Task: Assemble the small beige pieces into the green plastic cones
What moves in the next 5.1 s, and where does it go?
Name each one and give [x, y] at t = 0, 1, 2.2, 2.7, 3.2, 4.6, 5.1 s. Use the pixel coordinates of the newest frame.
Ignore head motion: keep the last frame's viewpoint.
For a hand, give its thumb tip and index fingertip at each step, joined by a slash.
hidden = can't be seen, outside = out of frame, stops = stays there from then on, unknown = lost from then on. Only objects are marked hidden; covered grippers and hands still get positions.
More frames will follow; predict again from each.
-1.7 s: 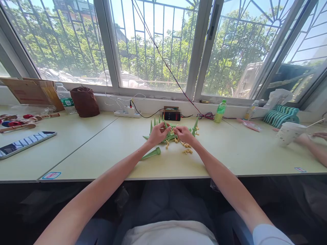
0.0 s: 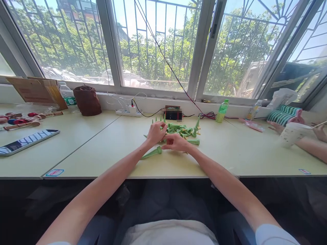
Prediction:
green plastic cone: [153, 152] [168, 139] [166, 137] [166, 137] [167, 137] [169, 137] [170, 138]
left hand: [167, 125]/[167, 128] [174, 128]/[171, 136] [172, 125]/[168, 130] [173, 126]/[169, 131] [174, 126]/[169, 132] stops
right hand: [162, 149]/[162, 144] [171, 137]/[178, 139] [169, 146]/[167, 145] [175, 144]/[173, 144] [185, 146]/[186, 144] [175, 130]/[177, 132] [172, 132]/[174, 135]

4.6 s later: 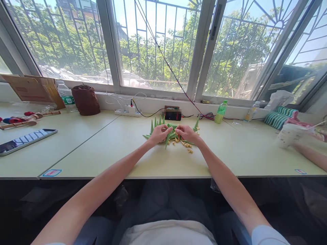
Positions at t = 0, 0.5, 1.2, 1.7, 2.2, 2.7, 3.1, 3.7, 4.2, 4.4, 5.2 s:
left hand: [174, 129]/[169, 132] [174, 128]/[168, 131] [174, 128]/[167, 130] [173, 130]/[173, 129] [175, 138]/[173, 128] [175, 137]/[173, 128] [175, 137]/[172, 130] [173, 135]/[172, 131] [173, 129]/[171, 131] [172, 129]/[170, 132] [171, 126]/[172, 132]

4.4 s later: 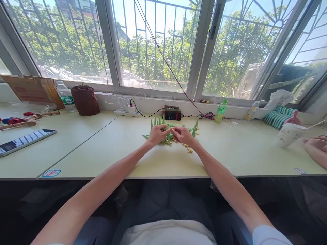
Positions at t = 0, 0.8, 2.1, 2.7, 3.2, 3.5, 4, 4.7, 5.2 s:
green plastic cone: [169, 134] [170, 133] [171, 127] [173, 124] [175, 129] [174, 128] [173, 130] [174, 127] [171, 128]
left hand: [172, 129]/[170, 131] [171, 126]/[171, 131] [170, 122]/[173, 131] [174, 130]/[177, 127] [174, 133]/[177, 127] [171, 127]/[172, 125] [175, 130]/[170, 133] [173, 128]/[171, 128] [173, 126]/[171, 133]
right hand: [172, 130]/[171, 134] [173, 129]/[176, 136] [176, 125]/[177, 131] [177, 124]/[180, 130] [176, 125]/[183, 131] [178, 122]/[181, 130] [175, 124]/[179, 131] [177, 122]/[179, 131] [174, 126]/[177, 133]

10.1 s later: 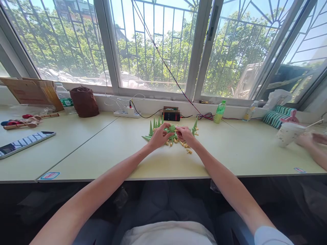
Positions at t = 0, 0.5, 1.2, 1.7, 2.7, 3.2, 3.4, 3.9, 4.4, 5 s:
left hand: [174, 133]/[171, 128] [172, 126]/[170, 129] [173, 129]/[173, 135] [175, 135]/[175, 132] [175, 134]/[171, 133] [175, 135]/[171, 130] [175, 133]/[170, 128] [171, 125]/[171, 135] [175, 133]/[171, 134] [175, 135]/[174, 135]

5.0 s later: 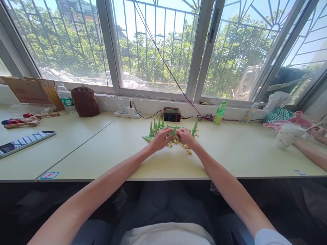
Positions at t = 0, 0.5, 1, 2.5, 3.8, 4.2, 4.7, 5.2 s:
green plastic cone: [174, 133] [172, 131] [170, 132] [172, 130] [169, 133] [170, 142] stops
left hand: [175, 136]/[174, 135] [177, 136]/[171, 136] [174, 134]/[172, 137] [173, 133]/[170, 137] [172, 134]/[169, 134] [175, 140]/[171, 138] [178, 141]/[173, 141] [177, 138]/[172, 142]

